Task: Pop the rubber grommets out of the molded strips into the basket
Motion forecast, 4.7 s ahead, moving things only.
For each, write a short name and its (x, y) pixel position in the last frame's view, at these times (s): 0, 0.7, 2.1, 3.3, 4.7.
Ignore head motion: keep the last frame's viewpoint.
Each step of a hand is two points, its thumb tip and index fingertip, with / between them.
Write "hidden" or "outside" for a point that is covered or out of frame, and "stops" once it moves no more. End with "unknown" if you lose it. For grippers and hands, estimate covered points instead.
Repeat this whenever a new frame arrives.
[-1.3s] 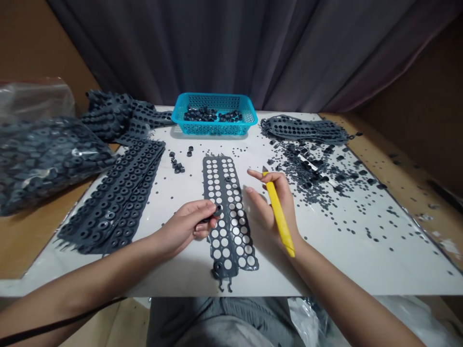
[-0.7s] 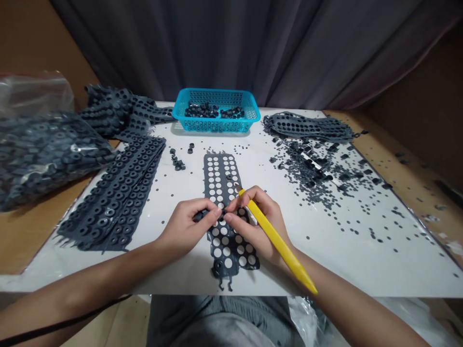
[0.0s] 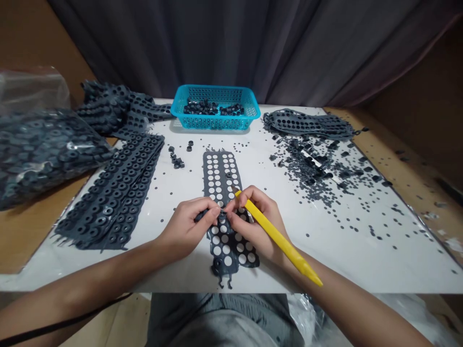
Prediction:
yellow craft knife: (281, 241) (280, 237) (288, 229) (282, 232) (279, 222)
left hand: (218, 208)/(216, 224) (215, 212)/(217, 222) (220, 218)/(218, 221) (218, 209)/(211, 224) (223, 217)/(218, 219)

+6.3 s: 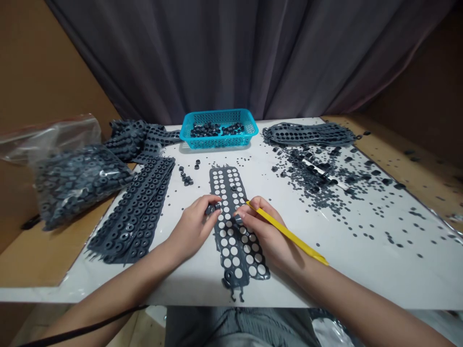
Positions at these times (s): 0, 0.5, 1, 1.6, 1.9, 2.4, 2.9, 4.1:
yellow craft knife: (288, 233) (284, 236) (270, 249) (264, 248) (263, 248) (278, 237) (281, 226) (266, 258)
handful of black rubber grommets: (211, 209) (204, 206) (216, 221) (214, 216) (214, 218) (213, 218) (216, 219) (207, 220)
left hand: (216, 209)/(219, 201) (219, 207)/(217, 206) (228, 220)/(227, 223) (226, 217)/(223, 215) (227, 215)/(226, 215) (224, 215)/(225, 221) (230, 218)/(226, 225) (223, 216)/(221, 224)
right hand: (240, 211)/(256, 212) (239, 210)/(254, 211) (238, 213)/(254, 216) (236, 217)/(252, 215) (237, 216)/(250, 215) (236, 220)/(250, 210) (238, 223)/(249, 212) (236, 226)/(257, 228)

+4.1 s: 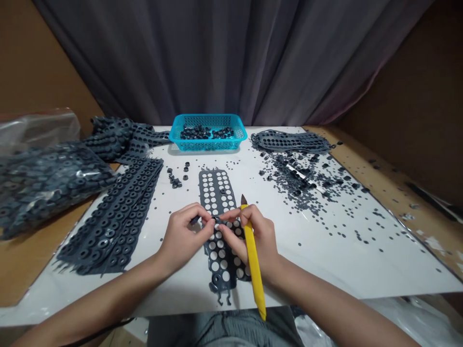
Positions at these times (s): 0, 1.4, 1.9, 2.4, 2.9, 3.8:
yellow craft knife: (253, 258) (273, 231) (253, 246) (258, 253) (281, 219) (242, 256)
handful of black rubber grommets: (196, 223) (207, 215) (204, 218) (200, 221) (197, 224) hidden
left hand: (212, 219)/(210, 226) (210, 215)/(209, 220) (212, 217)/(206, 223) (215, 225)/(210, 231) (204, 217)/(196, 221) (214, 224)/(213, 230)
right hand: (224, 228)/(244, 230) (242, 200)/(260, 201) (225, 220)/(245, 213) (221, 228)/(243, 225) (266, 182)/(279, 192) (219, 229)/(240, 227)

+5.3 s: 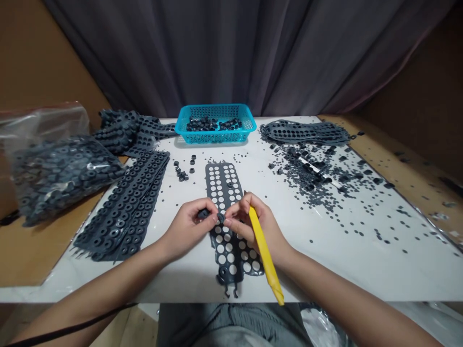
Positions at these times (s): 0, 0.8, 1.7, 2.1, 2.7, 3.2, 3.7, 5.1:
yellow craft knife: (264, 251) (270, 245) (273, 239) (276, 229) (275, 222) (247, 253) (241, 256) (240, 254)
handful of black rubber grommets: (203, 214) (205, 215) hidden hidden hidden (205, 216) (208, 222) hidden
left hand: (219, 213)/(215, 221) (221, 215)/(217, 223) (219, 215)/(221, 219) (205, 194)/(203, 211) (225, 214)/(223, 227) (221, 220)/(217, 223) (215, 213)/(211, 228) (216, 213)/(218, 214)
right hand: (223, 226)/(247, 215) (228, 221)/(248, 213) (227, 216)/(246, 210) (231, 218)/(245, 210) (233, 216)/(242, 210) (230, 224)/(247, 220) (229, 225)/(240, 235) (228, 223)/(238, 234)

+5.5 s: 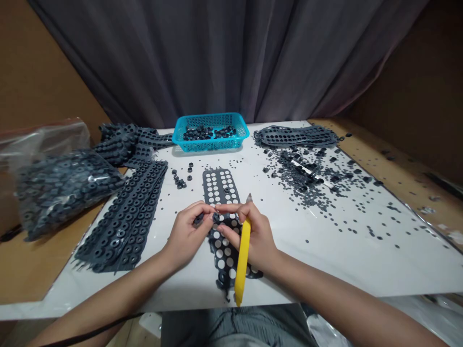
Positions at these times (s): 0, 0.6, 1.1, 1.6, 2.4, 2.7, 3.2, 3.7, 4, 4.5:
yellow craft knife: (243, 255) (248, 250) (252, 251) (266, 231) (263, 220) (265, 228) (249, 204) (255, 192) (256, 189) (253, 194)
handful of black rubber grommets: (199, 220) (203, 222) (202, 221) (201, 183) hidden hidden hidden hidden hidden hidden
black rubber grommet: hidden (224, 220) (221, 224) (233, 205) (240, 201) (232, 202) (214, 197) (220, 189) (221, 190) (217, 197)
left hand: (213, 214)/(215, 220) (218, 222)/(217, 218) (206, 210)/(216, 208) (193, 189)/(207, 171) (185, 103)/(193, 103) (225, 194)/(228, 185) (215, 202)/(217, 199) (205, 190)/(206, 201) (211, 198)/(211, 195) (214, 201)/(216, 195)
right hand: (222, 227)/(243, 226) (225, 224)/(246, 225) (224, 221)/(245, 217) (237, 204)/(256, 203) (244, 198)/(261, 198) (236, 204)/(251, 201) (214, 195)/(230, 185) (220, 188)/(234, 186) (222, 186)/(234, 187) (219, 195)/(229, 189)

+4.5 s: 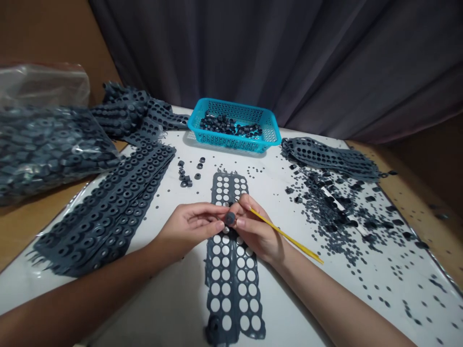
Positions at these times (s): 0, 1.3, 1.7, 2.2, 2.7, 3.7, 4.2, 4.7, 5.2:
yellow craft knife: (285, 234) (283, 242) (274, 255) (265, 253) (238, 254) (246, 250) (243, 254) (241, 259) (251, 266)
black rubber grommet: (230, 219) (227, 225) (227, 228) (223, 221) (219, 221) (222, 220) (224, 223) (220, 221) (221, 216)
left hand: (226, 225)/(228, 213) (226, 224)/(222, 219) (226, 229)/(219, 222) (224, 227)/(220, 217) (218, 224)/(219, 222) (217, 222)/(214, 226) (219, 226)/(219, 227) (211, 218)/(216, 219) (211, 214)/(213, 215)
right hand: (236, 220)/(248, 211) (231, 224)/(246, 215) (230, 227)/(248, 217) (227, 221)/(248, 215) (228, 220)/(236, 233) (230, 219)/(243, 232) (234, 219)/(247, 235) (227, 230)/(240, 244) (233, 224)/(253, 230)

